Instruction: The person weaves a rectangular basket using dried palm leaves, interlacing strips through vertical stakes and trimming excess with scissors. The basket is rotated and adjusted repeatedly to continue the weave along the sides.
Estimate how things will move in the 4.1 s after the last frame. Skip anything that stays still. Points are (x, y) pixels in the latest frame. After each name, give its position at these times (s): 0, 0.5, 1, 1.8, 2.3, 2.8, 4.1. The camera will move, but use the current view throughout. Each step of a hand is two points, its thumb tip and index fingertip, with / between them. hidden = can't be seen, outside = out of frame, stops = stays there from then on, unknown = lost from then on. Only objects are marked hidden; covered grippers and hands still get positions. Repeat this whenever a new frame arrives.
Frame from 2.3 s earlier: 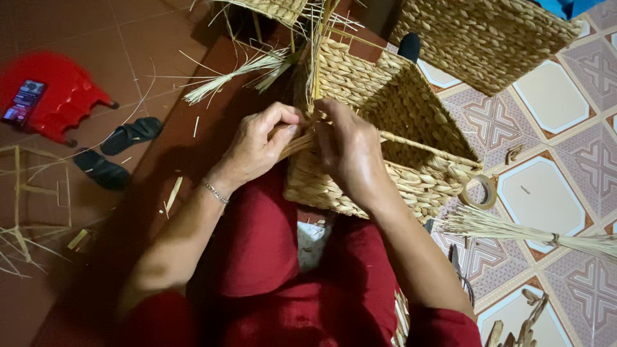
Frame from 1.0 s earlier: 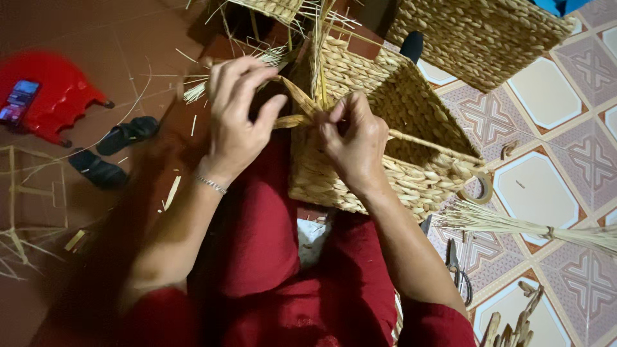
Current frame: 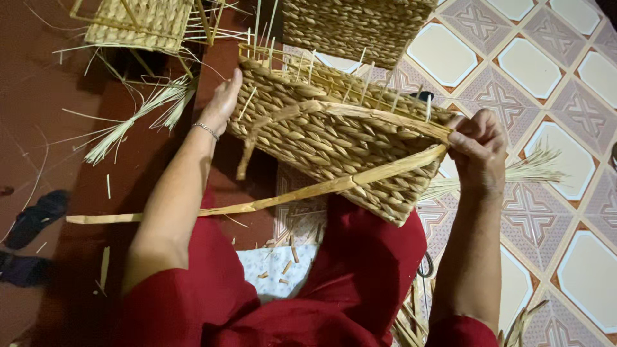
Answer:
rectangular woven basket with stakes: (337, 133) (295, 153) (277, 184) (282, 183) (289, 183) (280, 183) (278, 180)
long dried palm strip: (270, 201) (270, 214) (262, 257) (301, 246) (344, 228) (282, 268) (342, 189)
short dried palm strip: (323, 107) (307, 104) (300, 167) (301, 149) (305, 180) (332, 178) (297, 178)
left hand: (245, 58)/(237, 71) (195, 147)/(180, 128) (176, 202)/(145, 181) (362, 168)/(367, 160) (366, 199)/(374, 191) (326, 183)/(320, 178) (325, 191)/(334, 182)
right hand: (453, 134)/(477, 136) (423, 133)/(435, 127) (395, 172)/(394, 165) (392, 170)/(399, 171) (383, 176)/(386, 173) (381, 170)/(385, 174) (378, 190)/(372, 175)

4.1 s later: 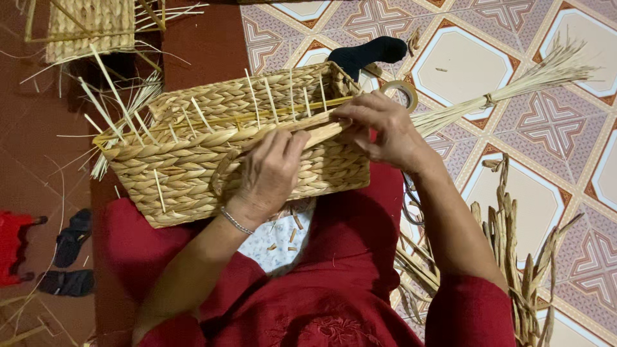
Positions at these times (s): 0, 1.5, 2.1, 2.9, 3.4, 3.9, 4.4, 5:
long dried palm strip: (310, 139) (226, 196) (285, 130) (292, 137) (205, 193) (188, 211) (171, 238) (290, 154)
short dried palm strip: (258, 138) (325, 140) (302, 170) (299, 168) (304, 151) (283, 117) (258, 78) (242, 137)
left hand: (295, 146)/(301, 133) (332, 155)/(332, 143) (277, 135)/(281, 127) (291, 150)/(286, 146) (301, 175)/(289, 158) (266, 132)/(271, 123) (308, 111)/(302, 107) (310, 140)/(314, 138)
right hand: (350, 130)/(337, 115) (334, 117)/(335, 114) (327, 119)/(332, 115) (333, 111)/(347, 111) (322, 112)/(322, 108) (324, 123)/(321, 111) (328, 111)/(329, 106) (312, 116)/(314, 110)

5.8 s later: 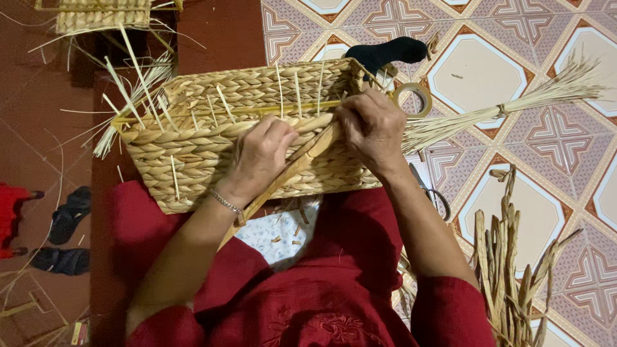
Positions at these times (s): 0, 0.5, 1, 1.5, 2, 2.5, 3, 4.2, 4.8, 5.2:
long dried palm strip: (255, 204) (267, 194) (267, 194) (260, 200) (255, 202) (296, 149) (191, 209) (151, 173) (201, 170) (216, 181)
short dried palm strip: (299, 127) (287, 122) (286, 123) (288, 123) (284, 129) (281, 128) (306, 139) hidden (297, 125) (218, 202)
left hand: (296, 139)/(289, 137) (284, 133)/(270, 126) (280, 124)/(268, 124) (283, 125)/(269, 125) (283, 133)/(271, 124) (283, 153)/(281, 148) (281, 140)/(282, 130) (298, 119)/(298, 97) (288, 116)/(306, 114) (308, 148)/(304, 124)
right hand: (341, 106)/(344, 107) (387, 110)/(395, 82) (366, 112)/(379, 106) (332, 112)/(339, 111) (330, 101)/(333, 102) (335, 133)/(322, 112) (328, 128)/(321, 111) (329, 114)/(331, 107) (326, 107)/(326, 95) (323, 124)/(316, 108)

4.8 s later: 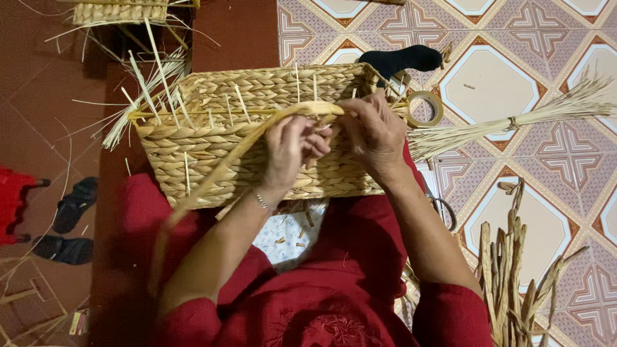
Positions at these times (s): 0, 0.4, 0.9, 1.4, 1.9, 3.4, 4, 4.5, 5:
long dried palm strip: (217, 171) (230, 182) (215, 183) (216, 179) (207, 174) (184, 174) (190, 182) (306, 141) (257, 179)
short dried palm strip: (313, 130) (230, 203) (318, 152) (318, 149) (318, 149) (298, 126) (314, 157) (298, 143) (284, 131)
left hand: (304, 120)/(322, 119) (323, 154)/(320, 130) (287, 134)/(285, 134) (320, 125)/(306, 123) (313, 138)/(300, 138) (282, 127)/(285, 121) (313, 102)/(312, 110) (298, 127)/(301, 116) (269, 137)/(266, 141)
right hand: (343, 113)/(345, 103) (339, 131)/(334, 114) (341, 126)/(345, 123) (337, 116)/(346, 108) (336, 111)/(347, 112) (327, 128)/(321, 115) (332, 118)/(331, 109) (323, 131)/(319, 119) (321, 114)/(326, 115)

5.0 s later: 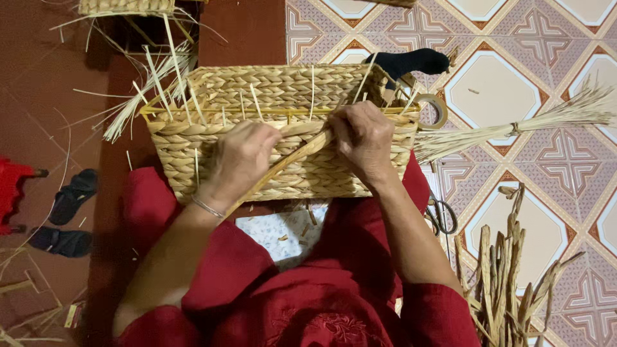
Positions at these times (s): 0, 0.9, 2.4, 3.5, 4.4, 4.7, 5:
rectangular woven basket with stakes: (281, 133) (283, 132) (285, 132) (284, 136) (340, 134) (343, 119) (340, 127)
long dried palm strip: (265, 177) (186, 163) (204, 181) (204, 150) (274, 108) (277, 83) (268, 93)
short dried palm strip: (294, 130) (267, 123) (311, 136) (336, 149) stops
left hand: (279, 136)/(276, 140) (265, 132)/(263, 129) (303, 146)/(311, 149) (172, 128)/(118, 103) (253, 100)/(201, 72) (271, 63)/(219, 55) (264, 80)/(202, 64)
right hand: (333, 115)/(338, 116) (323, 134)/(313, 113) (318, 116)/(317, 106) (414, 137)/(424, 122) (462, 144)/(466, 127) (469, 125)/(466, 112) (448, 142)/(457, 123)

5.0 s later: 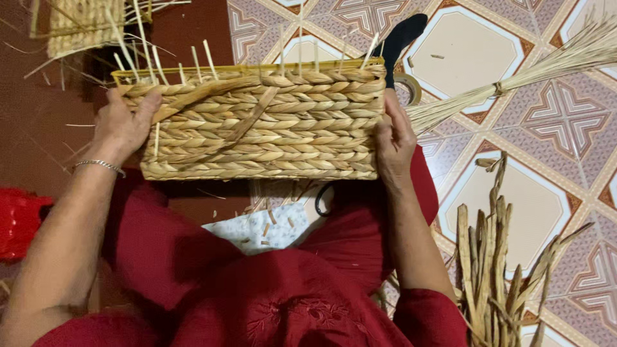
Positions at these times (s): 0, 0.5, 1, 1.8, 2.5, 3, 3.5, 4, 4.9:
rectangular woven basket with stakes: (255, 120) (260, 136) (250, 151) (252, 143) (243, 136) (254, 137) (260, 136) (269, 138) (265, 139)
long dried palm strip: (183, 99) (151, 113) (148, 142) (151, 158) (112, 172) (96, 165) stops
short dried palm strip: (236, 133) (236, 133) (236, 133) (256, 154) (256, 142) (260, 141) (273, 137) hidden hidden
left hand: (166, 87)/(115, 83) (151, 129)/(143, 119) (145, 134)/(119, 149) (253, 183)/(248, 171) (246, 145)/(251, 133) (255, 80)/(264, 75) (277, 121)/(286, 118) (235, 108)/(230, 109) (236, 124)/(228, 130)
right hand: (376, 117)/(384, 94) (366, 129)/(380, 99) (368, 129)/(378, 99) (297, 153)/(269, 132) (272, 153)/(267, 145) (259, 155)/(267, 148) (270, 142)/(271, 136) (321, 142)/(321, 133) (323, 149)/(320, 145)

